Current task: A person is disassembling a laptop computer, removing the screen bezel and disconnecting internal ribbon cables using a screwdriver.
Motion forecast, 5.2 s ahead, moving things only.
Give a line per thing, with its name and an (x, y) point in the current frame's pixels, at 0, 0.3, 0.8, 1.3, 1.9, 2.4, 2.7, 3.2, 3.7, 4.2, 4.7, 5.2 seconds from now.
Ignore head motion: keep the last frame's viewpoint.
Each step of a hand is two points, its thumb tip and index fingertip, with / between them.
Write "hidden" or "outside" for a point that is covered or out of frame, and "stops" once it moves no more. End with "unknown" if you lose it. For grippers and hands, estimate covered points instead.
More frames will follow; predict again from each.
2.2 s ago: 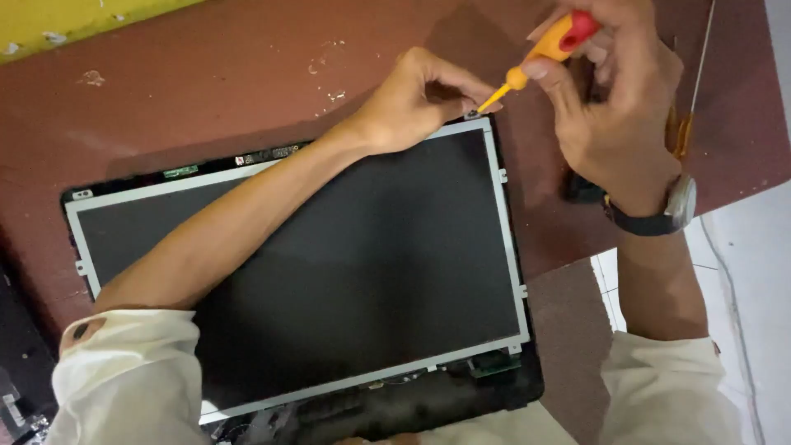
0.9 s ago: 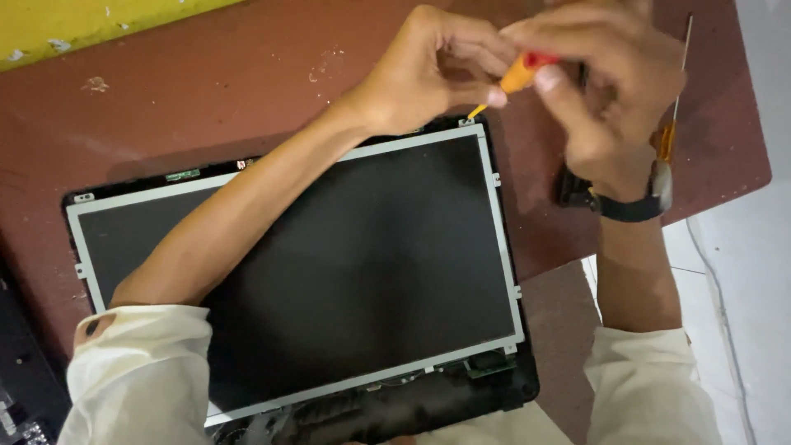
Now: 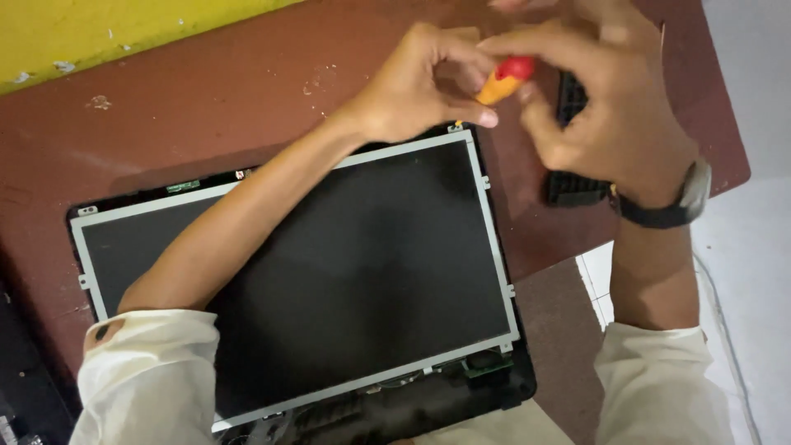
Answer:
yellow screwdriver with red cap: (497, 88) (511, 78) (503, 76) (496, 91) (519, 99) (715, 163) (698, 217) (675, 217) (680, 229) (737, 217) (406, 120) (121, 151)
left hand: (501, 123)/(508, 88) (512, 108)/(523, 87) (520, 117)/(493, 80) (518, 126)/(498, 60) (432, 118)/(458, 116) (441, 123)/(454, 126) (438, 119)/(453, 126) (419, 122)/(424, 134) (549, 157)/(553, 173) (531, 137)/(555, 148) (251, 220)/(231, 152) (304, 203)/(265, 154)
right hand: (526, 77)/(487, 49) (561, 66)/(498, 45) (481, 79)/(504, 59) (515, 84)/(472, 71) (515, 94)/(512, 93) (737, 172)/(761, 175) (718, 218)/(727, 227) (688, 216)/(701, 223) (686, 227)/(703, 235) (746, 218)/outside (415, 137)/(429, 70) (134, 162)/(87, 82)

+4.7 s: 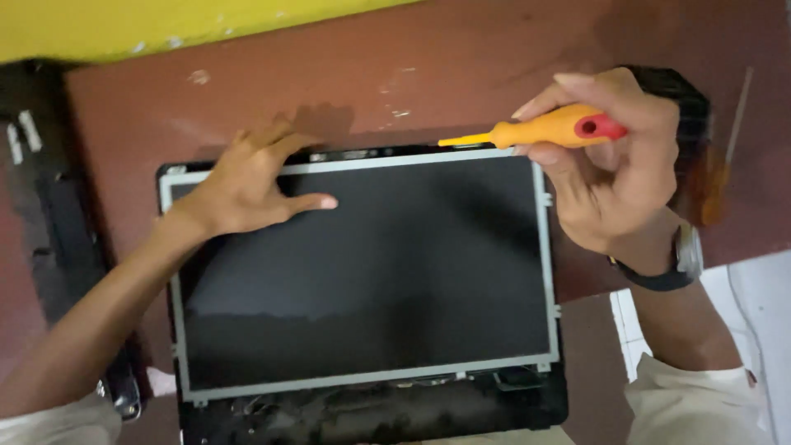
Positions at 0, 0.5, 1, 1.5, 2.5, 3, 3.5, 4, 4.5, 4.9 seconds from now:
yellow screwdriver with red cap: (534, 131) (284, 124) (145, 102) (141, 117) (140, 115) (142, 119) (147, 110) (158, 114) (152, 103) (160, 101)
left hand: (330, 205)/(322, 142) (379, 198)/(350, 148) (227, 162)/(219, 128) (229, 164)/(224, 138) (203, 130)/(169, 92) (236, 149)/(185, 106) (214, 134)/(183, 82) (204, 131)/(183, 108) (244, 140)/(179, 98) (219, 129)/(188, 95)
right hand: (538, 147)/(572, 89) (289, 135)/(281, 62) (132, 101)/(98, 59) (131, 122)/(91, 71) (88, 100)/(79, 100) (81, 106)/(79, 98) (91, 85)/(88, 93) (109, 100)/(119, 115) (95, 81)/(88, 98) (100, 117)/(111, 109)

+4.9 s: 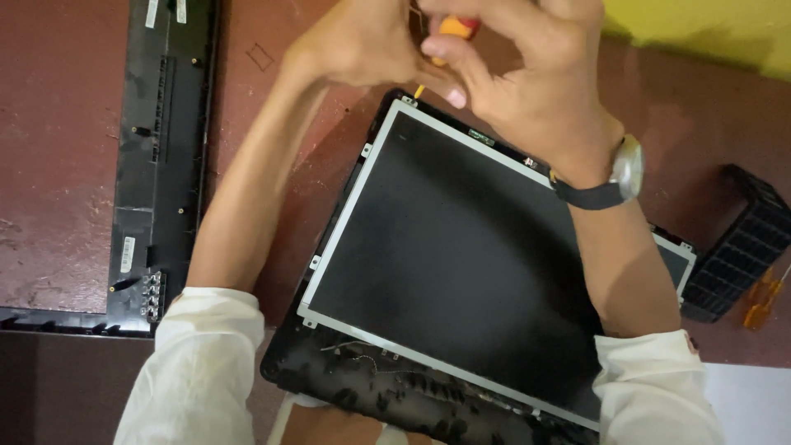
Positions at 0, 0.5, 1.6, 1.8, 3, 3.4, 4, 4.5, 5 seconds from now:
yellow screwdriver with red cap: (447, 37) (458, 57) (473, 61) (460, 64) (497, 39) (691, 267) outside outside (489, 171)
left hand: (446, 85)/(438, 39) (433, 82)/(433, 59) (394, 61)/(409, 60) (402, 63)/(411, 60) (382, 77)/(416, 72) (503, 93)/(503, 93) (699, 272)/(708, 281) (721, 270)/(740, 270) (361, 182)/(360, 134)
right hand: (425, 32)/(447, 31) (436, 58)/(416, 21) (474, 64)/(454, 33) (456, 71)/(440, 48) (496, 48)/(481, 15) unknown

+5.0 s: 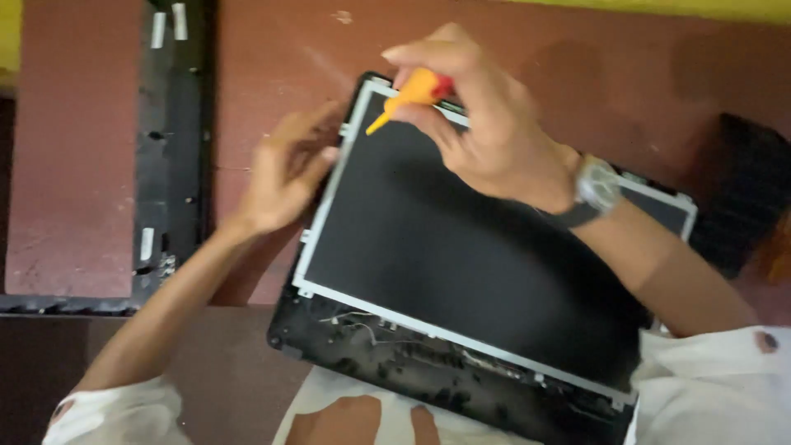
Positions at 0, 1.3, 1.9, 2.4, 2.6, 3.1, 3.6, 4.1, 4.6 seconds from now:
yellow screwdriver with red cap: (409, 99) (338, 86) (308, 82) (314, 87) (315, 89) (318, 80) (323, 87) (328, 82) (335, 87)
left hand: (334, 152)/(331, 110) (285, 123)/(256, 74) (239, 122)/(228, 62) (345, 114)/(327, 92) (347, 113)/(331, 76) (350, 100)/(342, 94) (354, 97)/(353, 81) (359, 95)/(360, 87) (337, 105)/(356, 88)
right hand: (403, 113)/(402, 61) (331, 89)/(308, 44) (295, 88)/(266, 41) (283, 105)/(276, 44) (325, 60)/(304, 75) (302, 83)/(257, 72) (333, 71)/(298, 73) (322, 59)/(296, 54) (306, 92)/(285, 46)

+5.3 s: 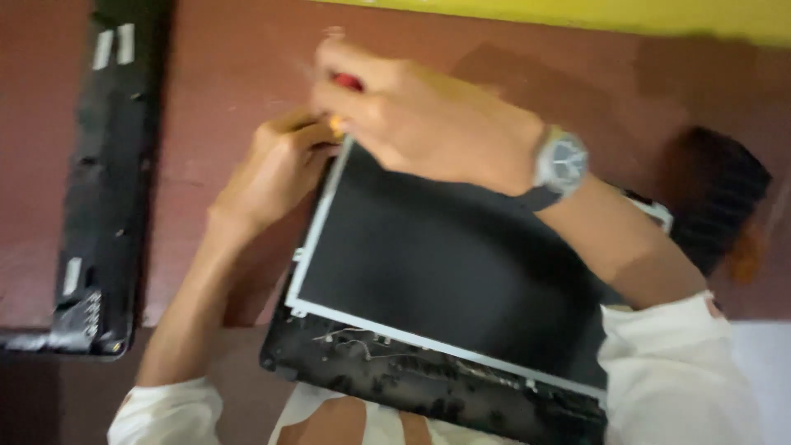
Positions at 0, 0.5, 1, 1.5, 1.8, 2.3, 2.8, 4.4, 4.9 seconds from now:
yellow screwdriver with red cap: (340, 117) (606, 232) (733, 371) (670, 367) (675, 318) (705, 359) (730, 416) (783, 352) (605, 126)
laptop screen assembly: (470, 272) (470, 272) (470, 272) (470, 272) (470, 272) (470, 272) (470, 272) (487, 174) (495, 141)
left hand: (329, 143)/(341, 146) (330, 148)/(336, 142) (292, 142)/(302, 148) (297, 121)/(294, 121) (288, 151)/(290, 127) (293, 129)/(307, 116) (701, 213)/(714, 232) (514, 264)/(543, 180) (451, 139)/(461, 123)
right hand: (338, 121)/(340, 122) (623, 254)/(647, 244) (747, 386)/(769, 389) (698, 392)/(678, 365) (729, 326)/(716, 322) (760, 392)/outside (769, 442)/(788, 441) outside (619, 141)/(714, 75)

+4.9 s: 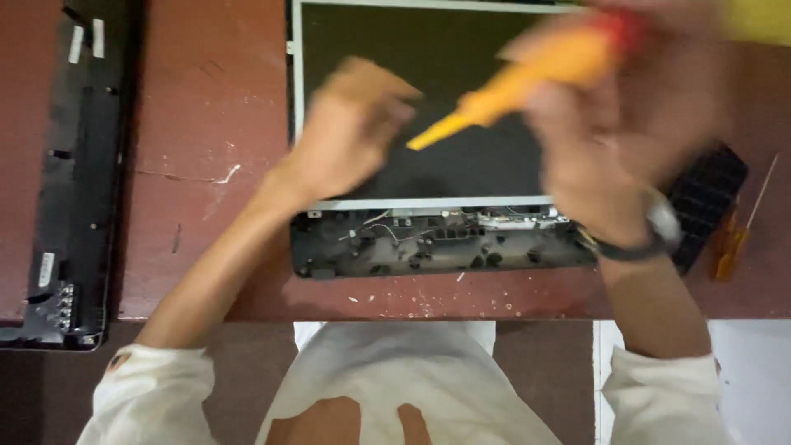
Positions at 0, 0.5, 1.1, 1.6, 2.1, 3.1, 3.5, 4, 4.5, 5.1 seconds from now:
yellow screwdriver with red cap: (525, 82) (241, 106) (217, 124) (225, 118) (229, 107) (240, 113) (244, 108) (236, 116) (245, 129) (563, 224)
left hand: (403, 118)/(413, 103) (274, 171)/(271, 146) (259, 158)/(240, 110) (287, 136)/(251, 111) (257, 127)/(260, 106) (259, 130)/(269, 102) (267, 130)/(274, 105) (265, 133)/(270, 110) (279, 159)/(274, 163) (285, 150)/(284, 151)
right hand: (539, 94)/(614, 23) (237, 113)/(221, 60) (200, 112)/(214, 79) (226, 95)/(185, 100) (259, 103)/(202, 116) (235, 94)/(217, 92) (223, 118)/(191, 96) (249, 119)/(180, 104) (264, 116)/(245, 127) (579, 241)/(587, 244)

